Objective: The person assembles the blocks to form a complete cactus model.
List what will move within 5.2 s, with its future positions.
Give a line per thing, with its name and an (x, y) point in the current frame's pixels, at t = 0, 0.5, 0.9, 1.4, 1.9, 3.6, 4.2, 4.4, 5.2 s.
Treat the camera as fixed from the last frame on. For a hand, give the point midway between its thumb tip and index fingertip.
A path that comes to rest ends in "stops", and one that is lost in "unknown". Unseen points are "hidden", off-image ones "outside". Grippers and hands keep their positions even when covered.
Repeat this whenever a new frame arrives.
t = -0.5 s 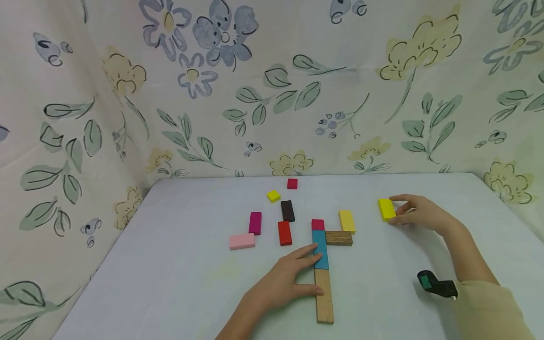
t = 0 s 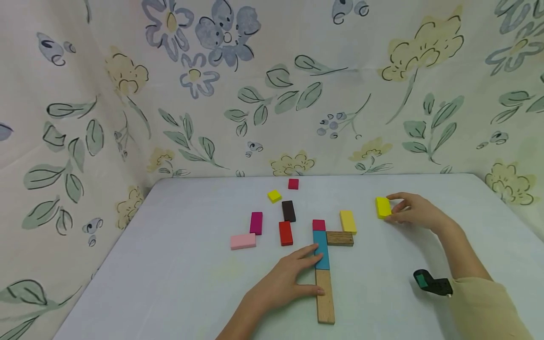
bright yellow rectangular block: (383, 208) (373, 204) (365, 203) (355, 197) (350, 199) (344, 201) stops
right hand: (390, 210) (379, 206) (370, 204) (359, 199) (354, 197) (349, 200) (352, 200) (355, 199) (350, 210)

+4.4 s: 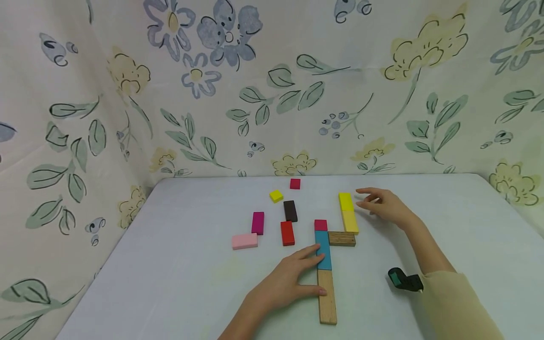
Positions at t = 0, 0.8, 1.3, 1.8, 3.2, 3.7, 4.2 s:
light pink rectangular block: (245, 241) (245, 241) (245, 241) (245, 241) (245, 241) (245, 241) (255, 252)
left hand: (328, 274) (328, 275) (328, 275) (328, 275) (266, 235) (246, 243) (253, 252)
right hand: (357, 199) (352, 210) (345, 220) (343, 227) unknown

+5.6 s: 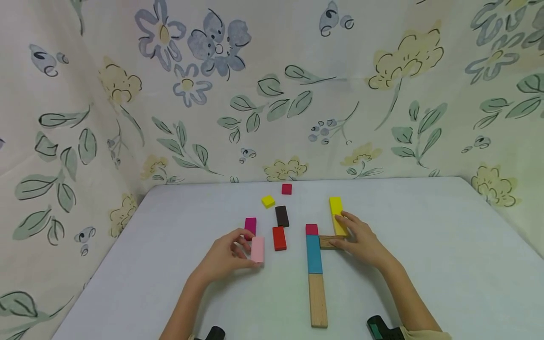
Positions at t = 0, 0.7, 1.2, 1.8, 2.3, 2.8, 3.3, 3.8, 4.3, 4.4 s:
light pink rectangular block: (258, 250) (281, 226) (294, 214) (303, 206) (309, 205) (310, 210) stops
left hand: (255, 252) (278, 227) (292, 215) (301, 206) (308, 206) (310, 210) stops

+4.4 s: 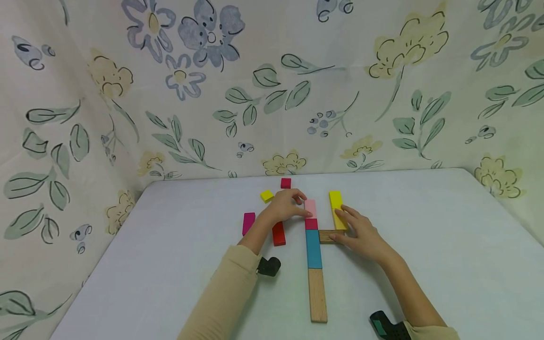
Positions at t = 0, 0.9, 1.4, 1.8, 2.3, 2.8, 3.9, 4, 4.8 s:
magenta rectangular block: (248, 223) (248, 223) (248, 223) (248, 223) (249, 224) (248, 224) (264, 202) (267, 200) (288, 186)
left hand: (309, 208) (287, 195) (256, 197) (249, 215) (249, 224) (247, 224) (262, 201) (265, 199) (286, 184)

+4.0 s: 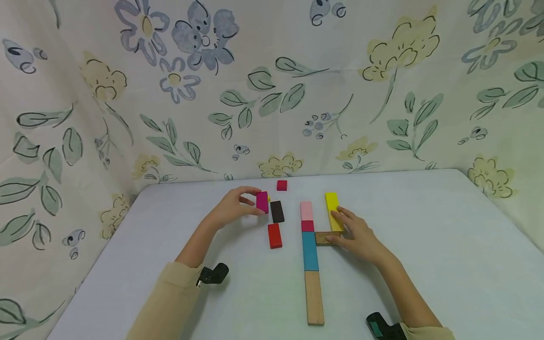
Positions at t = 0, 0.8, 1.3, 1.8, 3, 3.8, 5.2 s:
magenta rectangular block: (262, 202) (283, 188) (294, 186) (303, 189) (305, 192) stops
left hand: (261, 201) (282, 186) (293, 184) (304, 187) (303, 190) (304, 191) (265, 190)

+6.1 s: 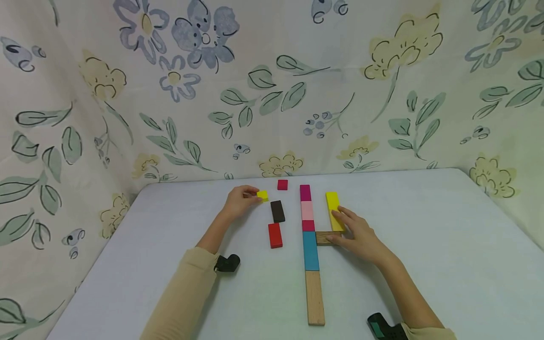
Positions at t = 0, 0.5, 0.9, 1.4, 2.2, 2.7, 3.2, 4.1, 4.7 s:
small yellow square block: (263, 195) (262, 191) (269, 183) (288, 179) (301, 178) stops
left hand: (258, 196) (259, 190) (267, 182) (284, 177) (298, 176) (301, 178) (302, 179) (300, 178) (293, 182)

